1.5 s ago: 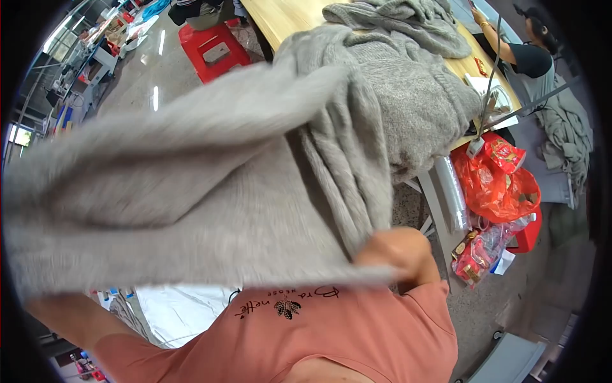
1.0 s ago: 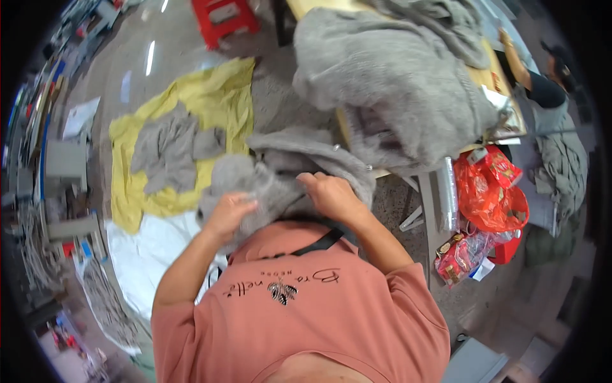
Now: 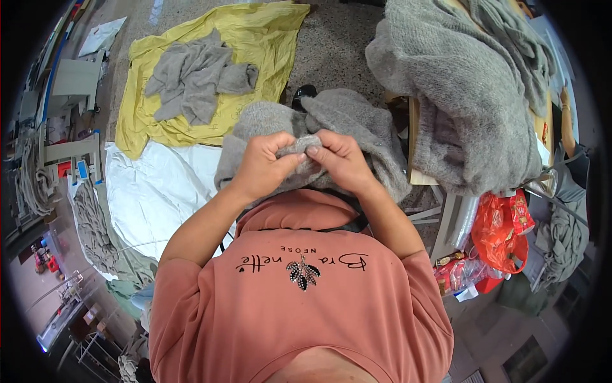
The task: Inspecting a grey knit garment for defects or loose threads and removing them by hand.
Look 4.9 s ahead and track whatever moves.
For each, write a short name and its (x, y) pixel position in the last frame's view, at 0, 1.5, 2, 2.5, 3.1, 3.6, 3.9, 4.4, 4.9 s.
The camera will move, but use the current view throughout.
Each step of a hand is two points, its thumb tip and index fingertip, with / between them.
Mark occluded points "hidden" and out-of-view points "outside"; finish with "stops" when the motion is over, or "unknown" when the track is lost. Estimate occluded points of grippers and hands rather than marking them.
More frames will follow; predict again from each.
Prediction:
grey knit cardigan: (311, 129) (290, 149) (312, 168) (311, 152) (318, 156) (308, 145) (302, 142) (294, 134) (289, 137)
left hand: (301, 161)/(301, 150) (42, 211)/(45, 192) (160, 142)/(172, 130) (221, 146)/(225, 125) (226, 139)/(235, 122) (298, 169)/(305, 153) (297, 166)/(294, 176) (287, 170)/(289, 164) (271, 166)/(277, 160)
right hand: (308, 155)/(306, 158) (372, 186)/(362, 166) (402, 192)/(397, 179) (376, 185)/(371, 162) (478, 177)/(479, 170) (322, 196)/(321, 187) (312, 186)/(307, 180) (306, 170)/(299, 163) (295, 172)/(289, 162)

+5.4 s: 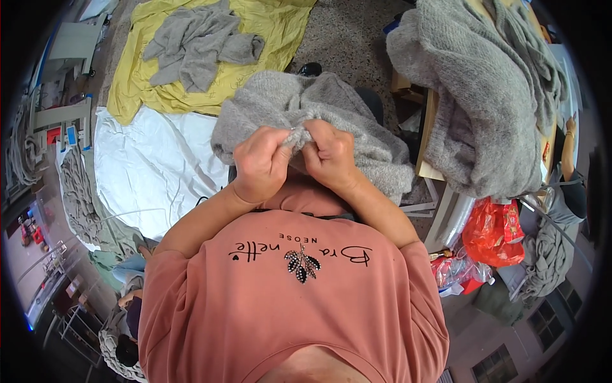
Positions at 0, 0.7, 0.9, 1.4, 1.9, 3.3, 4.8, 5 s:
grey knit cardigan: (306, 110) (309, 111) (307, 111) (309, 110) (316, 121) (307, 110) stops
left hand: (288, 143)/(290, 135) (298, 142)/(297, 141) (293, 144)/(294, 140) (298, 151)/(301, 149) (265, 115)/(274, 103) (304, 152)/(309, 146) (305, 158)/(304, 156) (312, 167)/(312, 166)
right hand: (306, 141)/(307, 134) (310, 145)/(315, 148) (316, 138)/(315, 141) (304, 147)/(303, 135) (366, 159)/(367, 143) (324, 162)/(323, 149) (320, 149)/(320, 147) (315, 150)/(315, 150)

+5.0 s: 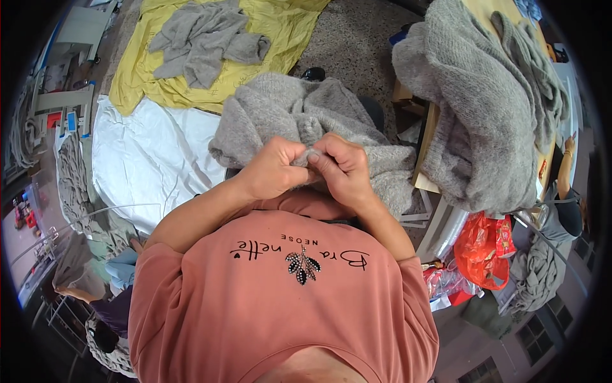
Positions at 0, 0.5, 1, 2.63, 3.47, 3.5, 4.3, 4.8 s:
grey knit cardigan: (306, 120) (318, 129) (320, 132) (309, 118) (312, 117) (313, 118) (318, 134) (334, 143)
left hand: (309, 173)/(309, 171) (281, 137)/(287, 133) (256, 128)/(267, 113) (308, 154)/(311, 150) (317, 161)/(316, 158) (319, 163)/(318, 159) (276, 135)/(279, 126) (280, 150)/(307, 130)
right hand: (313, 156)/(314, 156) (350, 152)/(348, 134) (354, 186)/(343, 173) (329, 163)/(319, 150) (337, 161)/(335, 152) (330, 163)/(329, 154) (356, 162)/(357, 151) (373, 200)/(359, 192)

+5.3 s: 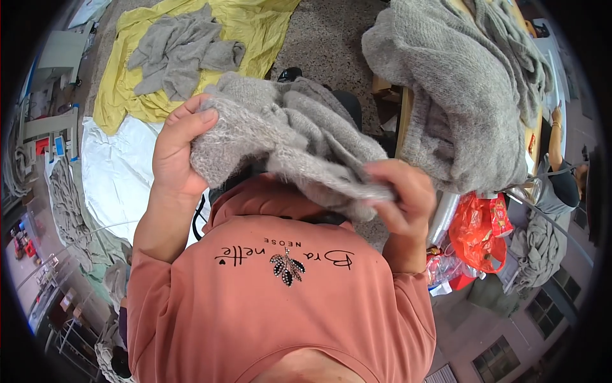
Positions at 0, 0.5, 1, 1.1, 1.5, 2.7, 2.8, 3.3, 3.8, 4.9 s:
grey knit cardigan: (296, 139) (284, 136) (288, 130) (285, 118) (280, 119) (271, 112) (271, 113) (266, 120) (276, 116) (290, 153)
left hand: (207, 117)/(223, 93) (212, 124)/(230, 103) (276, 145)/(282, 135) (294, 149)/(298, 147) (285, 148)/(292, 143) (281, 134)/(278, 135) (279, 133)/(275, 132) (286, 150)/(283, 145) (281, 151)/(285, 143) (288, 132)/(292, 104)
right hand: (369, 196)/(369, 166) (341, 178)/(339, 157) (334, 182)/(331, 181) (311, 175)/(307, 173) (310, 161)/(303, 156) (299, 148)/(297, 142) (298, 150)/(295, 142) (309, 161)/(301, 149) (304, 153)/(298, 138) (346, 200)/(350, 184)

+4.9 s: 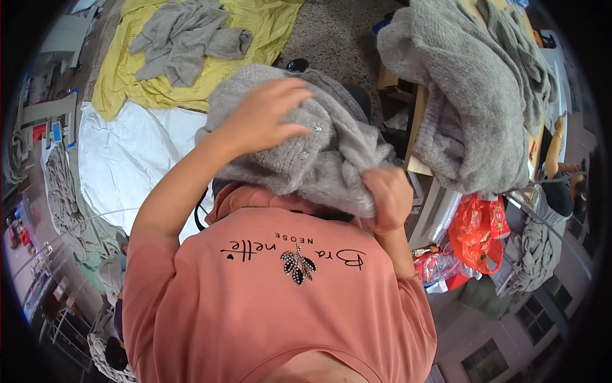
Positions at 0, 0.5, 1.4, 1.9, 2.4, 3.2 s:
grey knit cardigan: (306, 142) (303, 131) (275, 83) (174, 37) (133, 7) hidden
grey knit cardigan: (461, 96) (461, 96) (461, 96) (461, 96) (461, 96) (522, 160)
left hand: (302, 120)/(308, 91) (236, 148)/(237, 144) (221, 14)/(229, 14) unknown
right hand: (362, 193)/(368, 176) (358, 198)/(372, 185) (385, 159)/(385, 133) (379, 140)/(381, 128) (361, 154)/(363, 139) (428, 179)/(436, 175)

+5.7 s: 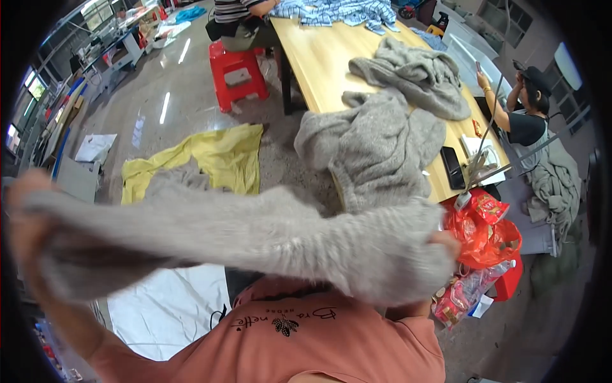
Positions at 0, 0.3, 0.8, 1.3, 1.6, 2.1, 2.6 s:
grey knit cardigan: (258, 239) (283, 235) (290, 226) (288, 225) (273, 222) (263, 228) (289, 218)
right hand: (376, 260)/(379, 244) (309, 274)/(303, 256) (276, 236)/(278, 233) (255, 249)/(263, 248) (273, 242)/(280, 231) (306, 240)/(312, 231) (327, 204)/(329, 199)

